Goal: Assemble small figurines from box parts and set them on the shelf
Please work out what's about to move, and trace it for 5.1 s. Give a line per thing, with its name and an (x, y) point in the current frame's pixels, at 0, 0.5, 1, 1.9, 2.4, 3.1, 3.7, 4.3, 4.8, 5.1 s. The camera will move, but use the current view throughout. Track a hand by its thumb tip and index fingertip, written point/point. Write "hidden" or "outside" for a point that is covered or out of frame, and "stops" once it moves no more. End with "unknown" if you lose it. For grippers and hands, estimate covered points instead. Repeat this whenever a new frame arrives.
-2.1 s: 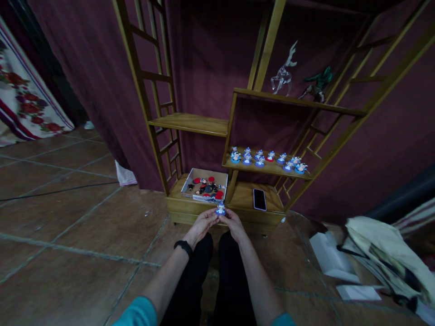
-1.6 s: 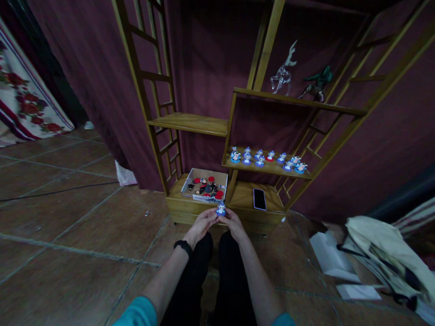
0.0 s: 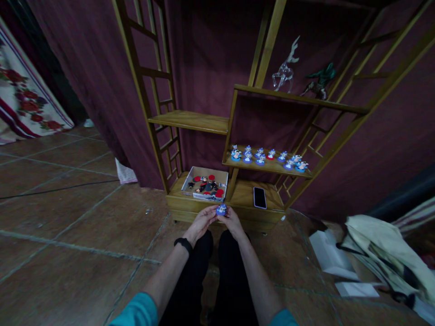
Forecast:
right hand: (218, 217)/(221, 207) (218, 218)/(221, 207) (219, 217)/(220, 207) (220, 217)/(220, 206) (221, 218)/(221, 205) (221, 218)/(221, 206) (220, 217)/(220, 208) (220, 218)/(219, 208) (218, 219)/(215, 210) (216, 221)/(214, 213)

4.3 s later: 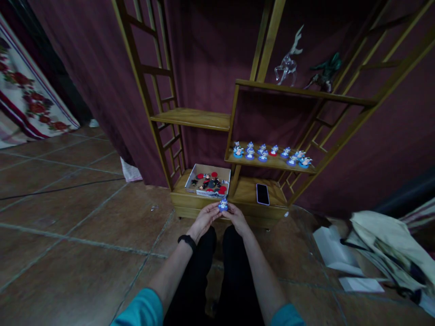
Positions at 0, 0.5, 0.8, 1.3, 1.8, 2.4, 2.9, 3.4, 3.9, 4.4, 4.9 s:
small blue and white figurine on a purple-blue round base: (224, 205) (221, 206) (219, 207) (219, 210) (221, 212) (222, 213) (221, 214) (222, 212) stops
left hand: (220, 211)/(221, 204) (217, 211)/(218, 206) (218, 216)/(218, 208) (217, 220)/(219, 212) (220, 220)/(219, 209) (217, 216)/(219, 208) (219, 218)/(221, 208) stops
right hand: (223, 214)/(222, 204) (221, 215)/(218, 207) (219, 217)/(217, 209) (221, 221)/(219, 214) (220, 221)/(220, 207) (222, 221)/(222, 207) stops

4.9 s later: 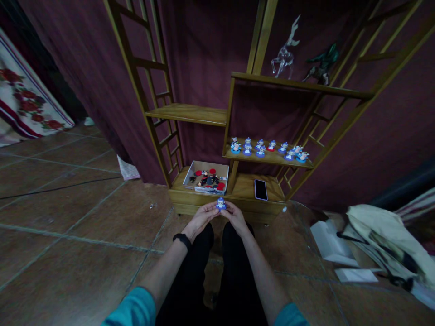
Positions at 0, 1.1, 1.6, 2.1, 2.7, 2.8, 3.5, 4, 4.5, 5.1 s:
small blue and white figurine on a purple-blue round base: (221, 204) (222, 206) (223, 205) (223, 206) (257, 178) (269, 166) (273, 151) stops
left hand: (218, 211)/(220, 203) (219, 212)/(220, 201) (217, 209)/(220, 202) (218, 209)/(220, 202) (215, 206)/(218, 199) stops
right hand: (222, 212)/(222, 202) (221, 214)/(222, 201) (220, 213)/(221, 203) (220, 213)/(221, 204) (255, 185)/(257, 178) (267, 172)/(269, 165) (270, 155)/(272, 155) (271, 155)/(276, 147) (275, 155)/(281, 147) (291, 156)/(298, 152)

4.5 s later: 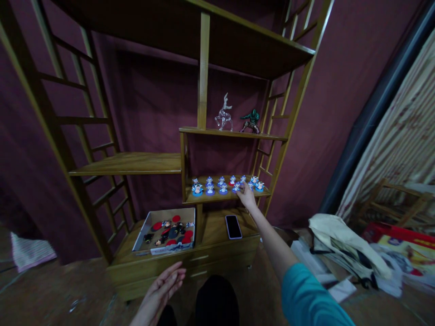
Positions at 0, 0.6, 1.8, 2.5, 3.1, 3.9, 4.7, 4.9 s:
left hand: (177, 276)/(181, 264) (175, 276)/(179, 264) (173, 276)/(177, 263) (158, 278)/(158, 273) (154, 243)/(154, 237) (140, 236)/(139, 232) (137, 232)/(137, 228) (138, 231)/(138, 227)
right hand: (238, 191)/(241, 182) (251, 191)/(256, 185) (251, 196)/(257, 187) (195, 256)/(190, 248) (184, 252)/(180, 250) (185, 227)/(182, 225) (186, 226)/(183, 223) (186, 227)/(181, 226)

